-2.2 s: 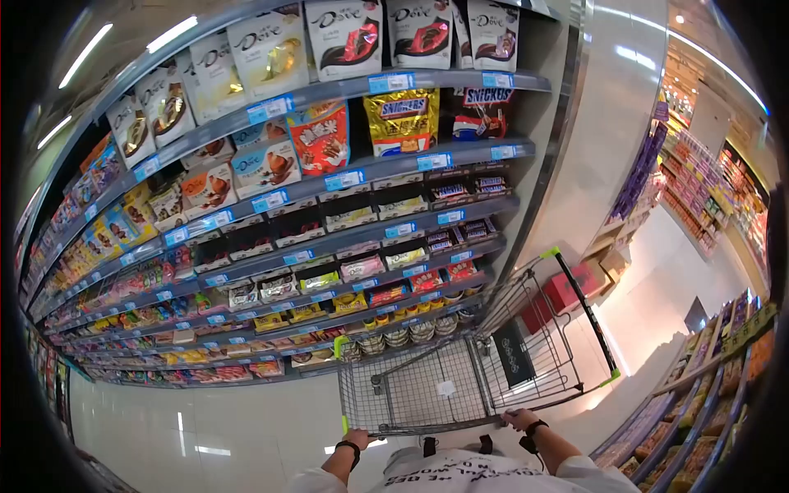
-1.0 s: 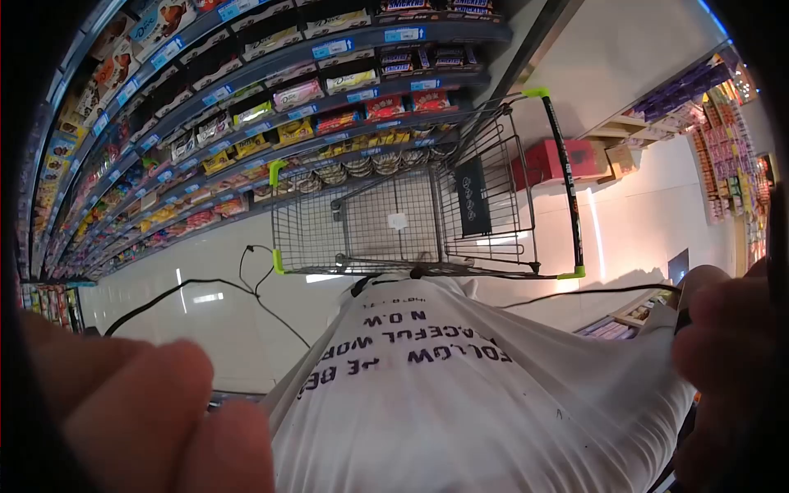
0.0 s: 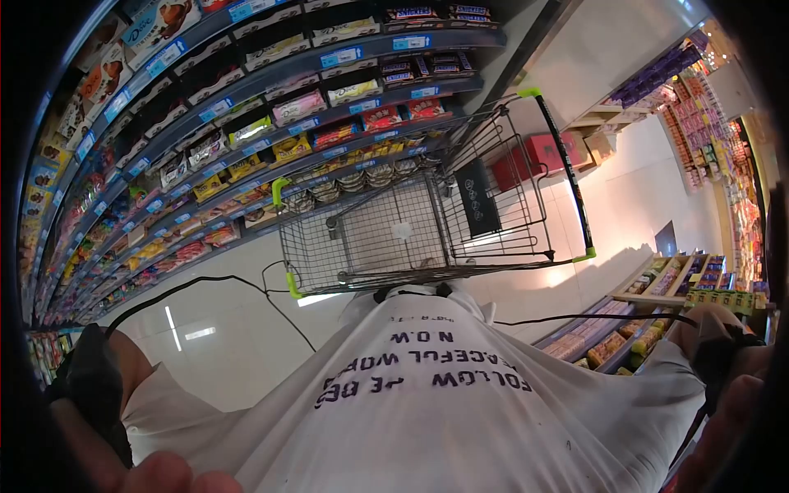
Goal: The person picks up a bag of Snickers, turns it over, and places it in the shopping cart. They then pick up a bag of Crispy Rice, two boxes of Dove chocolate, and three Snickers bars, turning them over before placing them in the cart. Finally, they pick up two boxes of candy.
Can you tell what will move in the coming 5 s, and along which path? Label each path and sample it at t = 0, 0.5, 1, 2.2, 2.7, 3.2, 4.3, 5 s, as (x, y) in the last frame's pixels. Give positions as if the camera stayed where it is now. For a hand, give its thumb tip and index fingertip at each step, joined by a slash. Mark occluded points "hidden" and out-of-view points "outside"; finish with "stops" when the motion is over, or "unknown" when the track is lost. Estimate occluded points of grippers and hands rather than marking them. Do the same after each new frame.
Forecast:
brown Snickers bag: hidden hidden hidden outside outside (473, 100) (337, 240) (502, 200)
left hand: outside/(305, 482) outside outside outside outside (466, 66)/(460, 68) (314, 284)/(293, 261) (487, 234)/(468, 206)
right hand: (656, 475)/(645, 467) outside/(484, 489) outside outside outside (528, 96)/(514, 84) (466, 246)/(454, 237) (587, 178)/(568, 187)

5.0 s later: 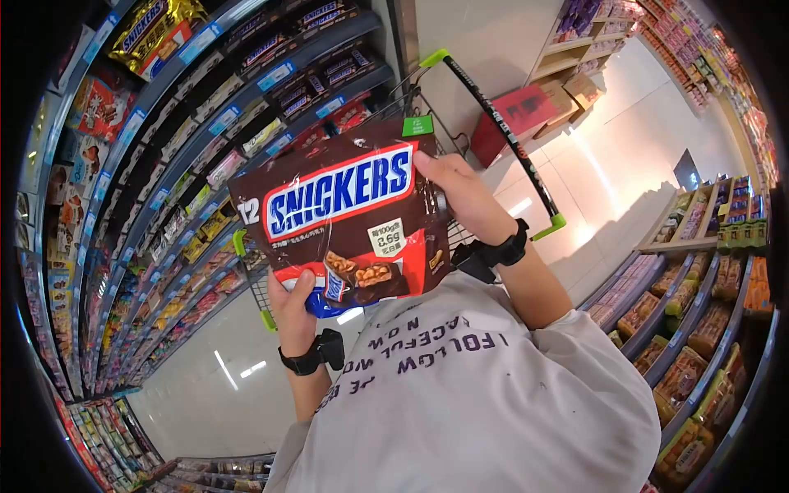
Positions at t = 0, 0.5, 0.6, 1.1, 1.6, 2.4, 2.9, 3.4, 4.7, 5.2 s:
brown Snickers bag: (343, 219) (372, 211) (371, 210) (369, 196) (355, 197) (346, 188) (339, 185) (364, 180) (347, 204) (343, 231)
left hand: (305, 271)/(290, 245) (321, 261)/(310, 241) (322, 264)/(310, 245) (332, 247)/(318, 229) (312, 248)/(304, 231) (300, 235)/(306, 223) (306, 239)/(307, 229) (323, 230)/(314, 213) (334, 261)/(327, 239) (341, 292)/(328, 266)
right hand: (417, 155)/(397, 179) (449, 127)/(435, 144) (450, 138)/(442, 151) (437, 146)/(419, 148) (411, 186)/(397, 170) (418, 224)/(391, 176) (404, 215)/(392, 178) (421, 173)/(406, 166) (408, 186)/(399, 200) (398, 185)/(382, 185)

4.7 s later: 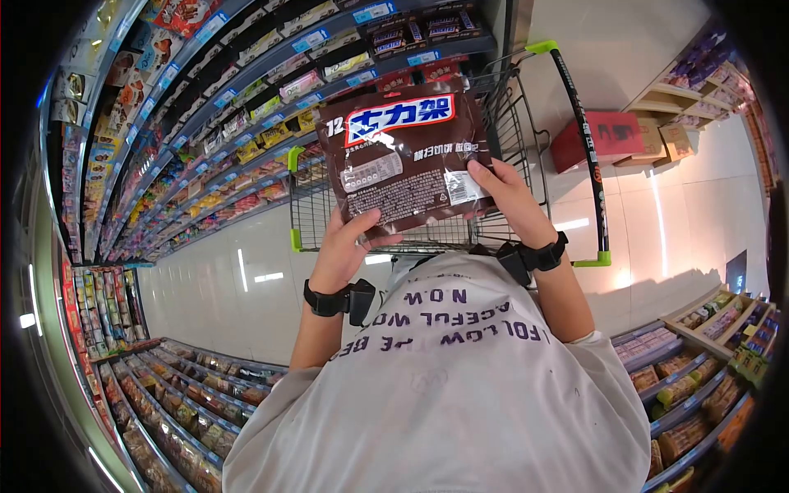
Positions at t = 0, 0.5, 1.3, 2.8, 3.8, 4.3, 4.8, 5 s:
brown Snickers bag: (407, 160) (395, 185) (314, 189) (289, 207) (276, 208) (342, 209) (442, 154) (451, 145)
left hand: (374, 212)/(375, 187) (370, 243)/(368, 213) (276, 224)/(283, 207) (250, 211)/(263, 208) (252, 224)/(260, 216) (317, 207)/(325, 199) (435, 156)/(443, 163) (451, 149)/(459, 157)
right hand: (474, 165)/(461, 174) (465, 160)/(449, 153) (334, 190)/(339, 176) (322, 162)/(307, 165) (263, 176)/(275, 172) (335, 212)/(346, 211) (444, 157)/(450, 159) (456, 152)/(458, 153)

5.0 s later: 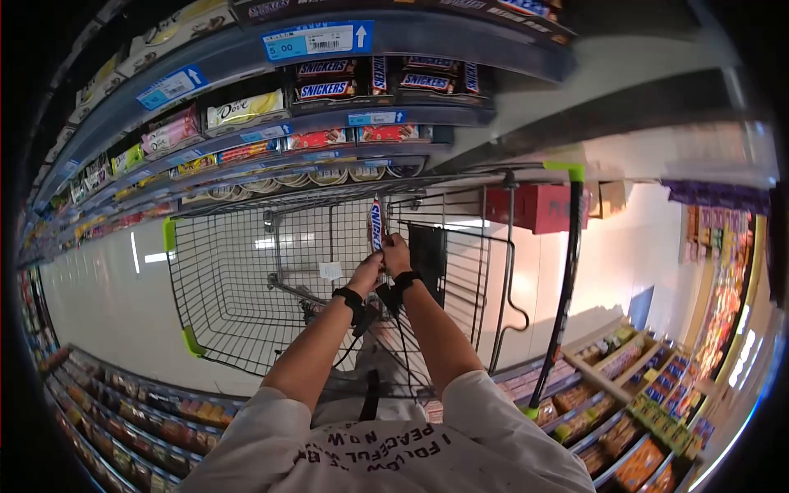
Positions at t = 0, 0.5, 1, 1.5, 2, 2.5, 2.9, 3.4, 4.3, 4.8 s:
gold Snickers bag: hidden hidden hidden hidden hidden (164, 454) (193, 474) (217, 486) outside outside
left hand: (380, 250)/(387, 256) (379, 241)/(386, 244) (160, 295)/(197, 268) unknown
right hand: (383, 241)/(385, 241) (389, 245)/(392, 244) (472, 228)/(455, 215) unknown

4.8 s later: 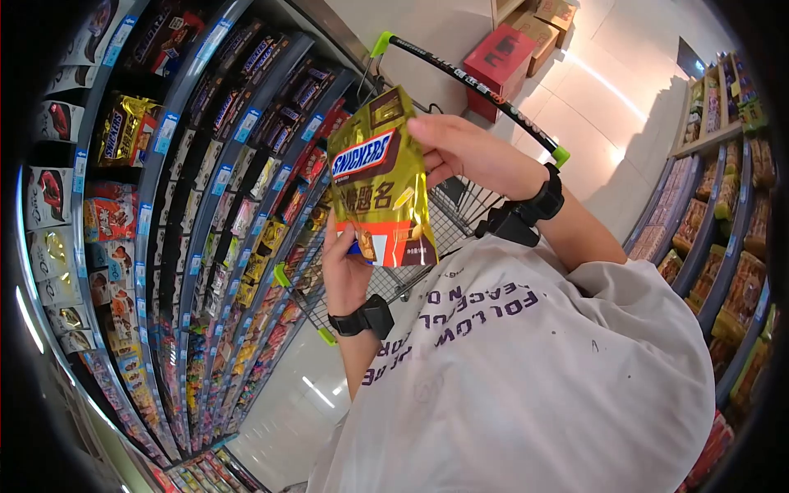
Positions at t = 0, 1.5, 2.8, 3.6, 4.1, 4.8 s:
gold Snickers bag: (380, 182) (307, 245) (333, 255) (340, 265) (344, 255) (321, 266)
left hand: (348, 223)/(346, 198) (331, 297)/(279, 288) (337, 297)/(324, 292) (326, 319)/(338, 321) (357, 309)/(354, 299) (339, 313)/(340, 311)
right hand: (415, 119)/(388, 145) (361, 229)/(337, 189) (368, 226)/(347, 221) (361, 233)/(352, 235) (357, 221)/(351, 229) (365, 231)/(369, 238)

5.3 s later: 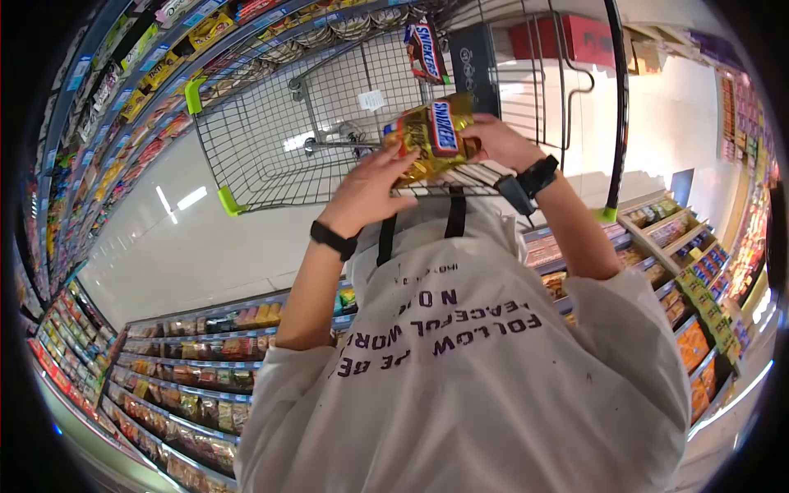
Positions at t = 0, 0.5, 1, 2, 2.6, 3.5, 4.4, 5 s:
gold Snickers bag: (432, 138) (433, 103) (430, 94) (430, 101) (431, 112) (431, 112) (431, 112) hidden
left hand: (413, 197)/(414, 149) (444, 107)/(443, 110) (442, 102)/(440, 109) (446, 122)/(447, 126) (316, 125)/(316, 129) unknown
right hand: (461, 130)/(449, 128) (439, 125)/(443, 126) (460, 138)/(458, 139) (439, 144)/(437, 132) (468, 188)/(466, 178) unknown

